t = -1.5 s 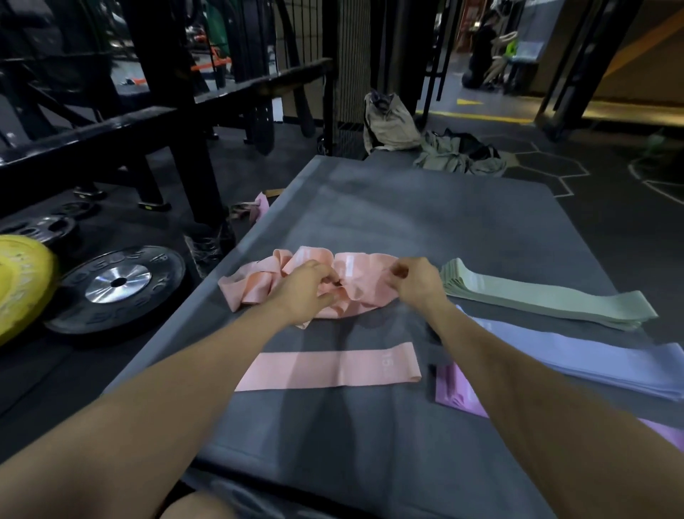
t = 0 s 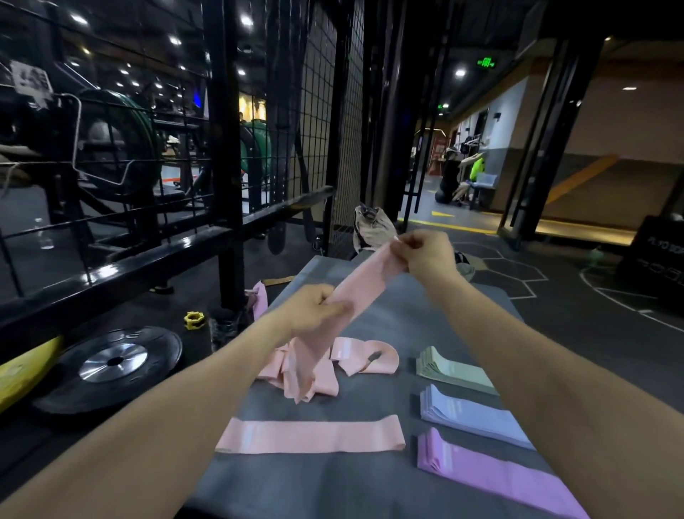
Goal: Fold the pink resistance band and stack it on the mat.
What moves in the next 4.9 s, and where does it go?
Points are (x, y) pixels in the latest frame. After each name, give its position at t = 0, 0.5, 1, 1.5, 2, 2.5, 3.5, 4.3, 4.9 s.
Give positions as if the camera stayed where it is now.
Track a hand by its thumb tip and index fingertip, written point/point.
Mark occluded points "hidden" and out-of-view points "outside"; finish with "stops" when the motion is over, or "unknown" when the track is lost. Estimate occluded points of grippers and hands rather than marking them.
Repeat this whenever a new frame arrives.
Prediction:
pink resistance band: (344, 307) (339, 364) (314, 412) (311, 435) stops
pink resistance band: hidden hidden (316, 369) (316, 369) (316, 369) (316, 369) (312, 373) (326, 331) (353, 333)
left hand: (351, 302)/(338, 315) (269, 392)/(261, 392) (231, 396)/(221, 410) (231, 415)/(223, 417) (228, 427)/(219, 414) (255, 456)/(263, 402) (303, 389)/(300, 370) (320, 314)/(317, 297) (339, 282)/(341, 277)
right hand: (390, 243)/(388, 245) (424, 326)/(427, 335) (408, 393)/(406, 406) (398, 409)/(404, 410) (406, 424)/(402, 412) (314, 462)/(317, 412) (329, 394)/(325, 369) (349, 287)/(336, 284) (389, 248)/(376, 244)

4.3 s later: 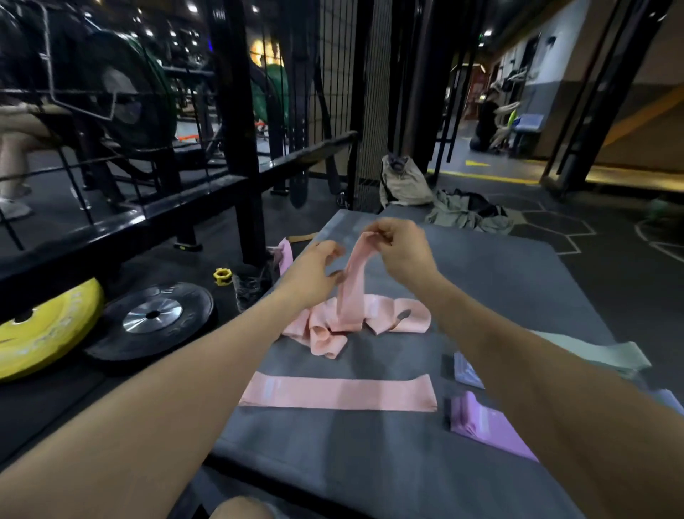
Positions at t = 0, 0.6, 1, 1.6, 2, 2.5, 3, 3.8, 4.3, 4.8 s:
pink resistance band: (353, 287) (384, 289) (349, 290) (384, 298) (372, 291) (349, 326) (358, 318) (378, 284) (379, 275) (367, 300)
left hand: (345, 269)/(342, 250) (367, 232)/(369, 226) (360, 195)/(369, 193) (358, 197)/(371, 198) (352, 197)/(367, 203) (358, 213)/(351, 226) (373, 224)/(377, 224) (338, 323)/(344, 308) (289, 301)/(289, 292) (281, 287)/(281, 293)
right hand: (378, 238)/(363, 235) (428, 188)/(412, 184) (392, 234)/(388, 227) (396, 202)/(390, 210) (373, 205)/(373, 220) (414, 253)/(406, 265) (377, 223)/(374, 236) (471, 215)/(458, 222) (481, 258)/(477, 266) (471, 287)/(470, 283)

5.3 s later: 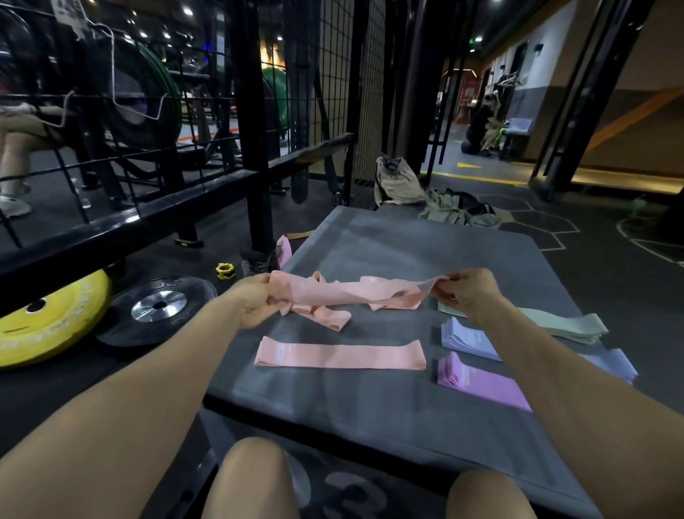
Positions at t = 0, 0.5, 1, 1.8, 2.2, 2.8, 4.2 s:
pink resistance band: (355, 292) (347, 318) (342, 353) stops
pink resistance band: (392, 296) (392, 296) (392, 296) (392, 296) (392, 296) (392, 296) (364, 241)
left hand: (282, 292)/(290, 283) (267, 304)/(260, 302) (272, 338)/(263, 336) (279, 333)/(262, 318) (327, 374)/(328, 334) (353, 325)/(351, 306) (367, 175)/(364, 188)
right hand: (436, 288)/(435, 287) (430, 311)/(434, 318) (424, 341)/(431, 337) (404, 340)/(409, 324) (379, 373)/(376, 337) (390, 317)/(387, 303) (378, 170)/(380, 163)

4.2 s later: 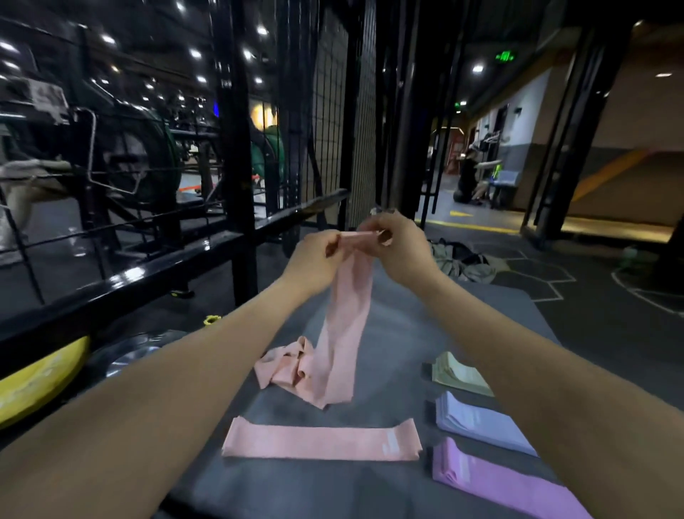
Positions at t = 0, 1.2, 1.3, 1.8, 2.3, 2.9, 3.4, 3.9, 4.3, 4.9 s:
pink resistance band: (345, 316) (336, 376) (333, 381) (326, 410) (322, 440) stops
pink resistance band: (295, 401) (295, 401) (295, 401) (295, 401) (295, 401) (295, 401) (295, 401) (295, 401) (305, 386) (306, 346)
left hand: (348, 245)/(345, 259) (317, 422)/(306, 406) (290, 425)/(275, 415) (239, 405)/(241, 403) (237, 426)/(236, 421) (237, 434)/(230, 428) (299, 439)/(298, 398) (305, 460)/(310, 419) (300, 384)/(301, 371) (311, 347)/(313, 328)
right hand: (359, 242)/(361, 234) (412, 326)/(423, 326) (424, 335)/(436, 344) (420, 386)/(423, 388) (412, 424)/(420, 417) (421, 429)/(420, 418) (355, 461)/(357, 412) (359, 460)/(357, 422) (337, 392)/(341, 383) (322, 321)/(326, 321)

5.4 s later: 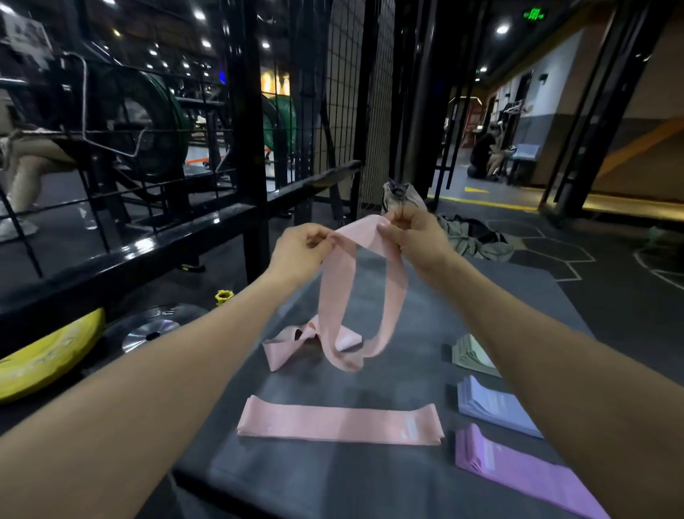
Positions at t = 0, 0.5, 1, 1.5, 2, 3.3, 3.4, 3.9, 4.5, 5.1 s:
pink resistance band: (361, 289) (379, 313) (387, 340) (377, 349) (376, 370) (398, 332) (396, 331) (384, 364) (359, 379) (346, 419)
left hand: (331, 239)/(338, 237) (349, 228)/(359, 230) (359, 232)/(369, 237) (367, 258)/(378, 258) (372, 255)/(385, 265) (310, 341)/(312, 337) (305, 342)/(310, 333) (310, 355)/(307, 370) (265, 375)/(268, 365) (257, 393)/(253, 375)
right hand: (379, 226)/(384, 226) (382, 265)/(385, 261) (364, 273)/(388, 244) (409, 275)/(402, 281) (409, 260)/(412, 277) (493, 297)/(490, 303) (491, 306)/(488, 310) (483, 327)/(483, 332) (468, 378)/(463, 372) (440, 411)/(442, 391)

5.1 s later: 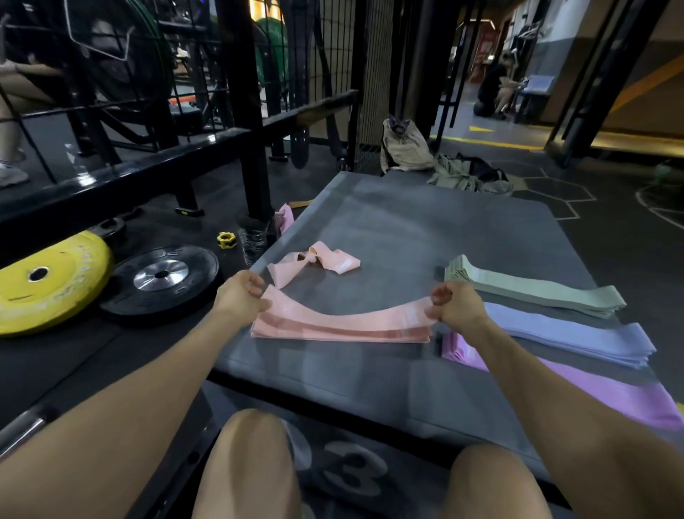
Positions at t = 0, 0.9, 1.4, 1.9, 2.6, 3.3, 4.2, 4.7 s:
pink resistance band: (314, 260) (314, 260) (314, 260) (314, 260) (323, 248) (339, 213) (360, 190) (398, 202)
left hand: (266, 302)/(261, 288) (261, 318)/(261, 295) (275, 340)/(276, 305) (283, 326)/(282, 298) (307, 268)/(310, 251) (330, 208)/(323, 188) (331, 87)/(345, 95) (364, 142)/(374, 119)
right hand: (429, 315)/(433, 300) (425, 319)/(421, 303) (328, 346)/(327, 307) (322, 335)/(323, 305) (344, 271)/(348, 263) (356, 189)/(353, 188) (369, 118)/(376, 122) (391, 103)/(418, 91)

